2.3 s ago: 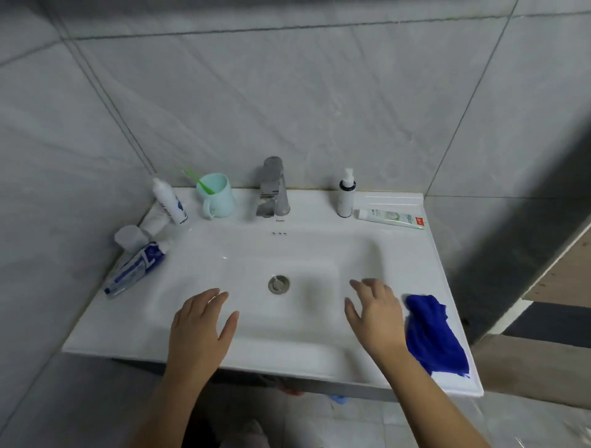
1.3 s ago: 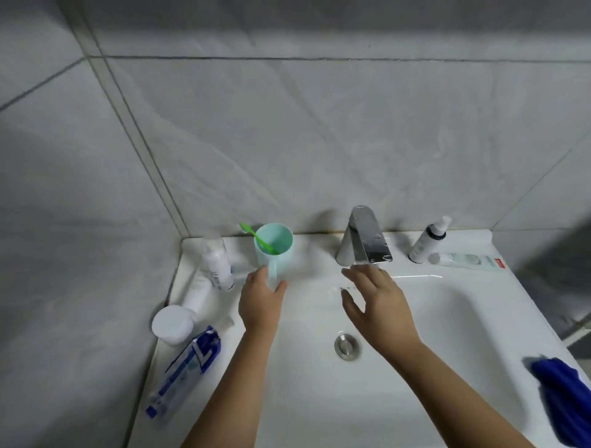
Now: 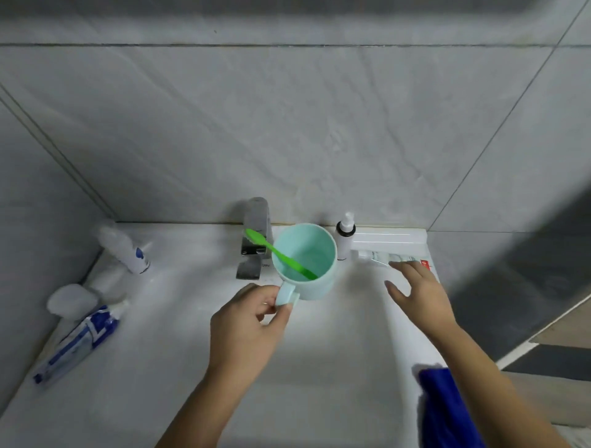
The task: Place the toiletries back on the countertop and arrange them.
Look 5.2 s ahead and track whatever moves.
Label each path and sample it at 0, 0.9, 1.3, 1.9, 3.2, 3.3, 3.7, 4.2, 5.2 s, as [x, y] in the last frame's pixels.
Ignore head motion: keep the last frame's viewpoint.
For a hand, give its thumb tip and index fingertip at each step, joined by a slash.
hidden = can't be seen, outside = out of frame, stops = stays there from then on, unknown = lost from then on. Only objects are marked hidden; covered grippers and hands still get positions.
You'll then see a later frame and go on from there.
mint green cup with toothbrush: [305, 261] [349, 281] [358, 281] [345, 282] outside outside outside [23, 318] [176, 309]
white toothpaste tube with red mark: [392, 259] [403, 276] [420, 220] [365, 254] [20, 365] [6, 366] outside [71, 285] [215, 277]
blue toothpaste tube: [81, 342] [81, 342] [81, 342] [81, 342] [81, 342] [81, 342] [86, 330] [99, 276] [132, 273]
left hand: [288, 307]/[290, 302] [322, 321]/[322, 316] [332, 306]/[330, 302] [317, 306]/[316, 299] outside outside outside [41, 349]/[39, 345] [163, 314]/[164, 309]
right hand: [389, 284]/[391, 266] [394, 271]/[398, 256] [419, 220]/[439, 199] [360, 261]/[366, 235] [116, 318]/[113, 293] [118, 319]/[115, 292] [122, 322]/[124, 311] [171, 265]/[168, 260] [230, 226]/[204, 206]

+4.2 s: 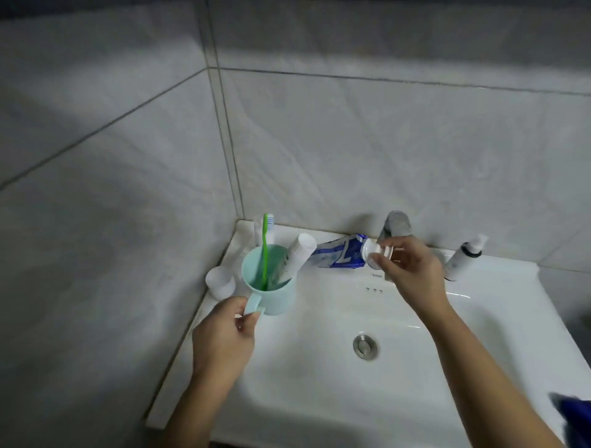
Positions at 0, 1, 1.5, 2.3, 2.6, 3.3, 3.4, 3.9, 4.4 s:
mint green cup with toothbrush: [269, 279] [375, 291] [419, 292] [543, 310] [562, 301] [535, 277] stops
white toothpaste tube with red mark: [295, 259] [432, 272] [495, 272] outside outside outside outside outside outside
blue toothpaste tube: [344, 252] [438, 246] [469, 259] [578, 287] [590, 283] [559, 259] stops
left hand: [254, 310]/[251, 307] [355, 296]/[351, 292] [399, 297]/[394, 293] [520, 319]/[512, 315] [544, 311]/[535, 310] [528, 289]/[521, 287] [529, 291]/[522, 289] [477, 310]/[460, 302] [436, 288]/[418, 281]
right hand: [371, 255]/[381, 248] [483, 223]/[487, 203] [477, 240]/[471, 214] outside outside outside outside [541, 306]/[536, 290] [465, 258]/[477, 241]

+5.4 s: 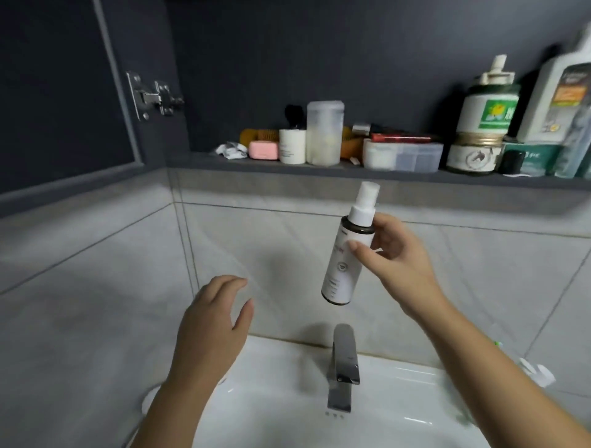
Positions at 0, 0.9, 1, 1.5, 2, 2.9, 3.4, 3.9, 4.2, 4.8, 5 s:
spray bottle with white label: [349, 251] [197, 112] [193, 115] [192, 116] [193, 116] [188, 126] hidden hidden hidden hidden hidden
white bottle with blue logo: [216, 359] [216, 359] [216, 359] [216, 359] [216, 359] [216, 359] [215, 358] [262, 348] [272, 352] stops
left hand: [248, 299]/[244, 285] [152, 193]/[156, 178] [145, 186]/[155, 176] [145, 188]/[159, 182] [150, 215]/[164, 209] [147, 421]/[148, 409] [152, 415]/[153, 406] [158, 405]/[162, 398] [175, 398]/[179, 391] [141, 437]/[144, 424] [133, 447]/[134, 430]
right hand: [346, 243]/[355, 216] [193, 98]/[195, 83] [189, 103]/[189, 89] [180, 112]/[198, 105] [187, 119]/[203, 102] [224, 375]/[230, 355] [200, 348]/[220, 317] [245, 336]/[264, 320] [259, 337]/[282, 330] [204, 387]/[211, 366] [187, 396]/[182, 370]

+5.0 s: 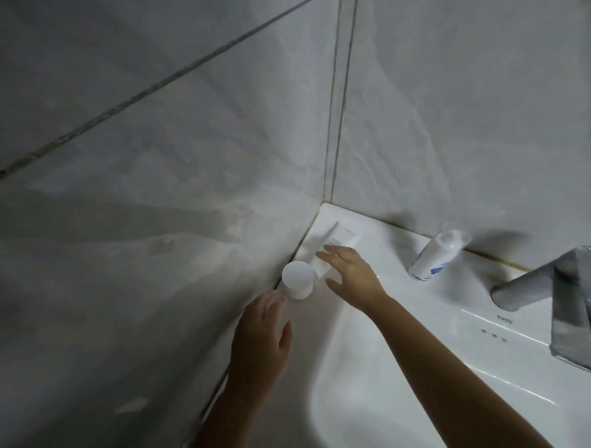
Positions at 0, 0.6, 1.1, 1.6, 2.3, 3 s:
white cosmetic tube: [332, 246] [344, 256] [353, 245] [384, 234] stops
round white jar: [297, 279] [297, 279] [297, 279] [297, 279] [298, 279] [329, 242]
left hand: [288, 322]/[283, 303] [299, 311]/[295, 296] [300, 313]/[295, 292] [297, 315]/[293, 292] [305, 309]/[293, 273] [334, 253]/[318, 231]
right hand: [325, 277]/[318, 249] [339, 261]/[350, 244] [349, 265]/[360, 250] [371, 250]/[386, 233] [369, 278]/[388, 257] [392, 301]/[402, 282]

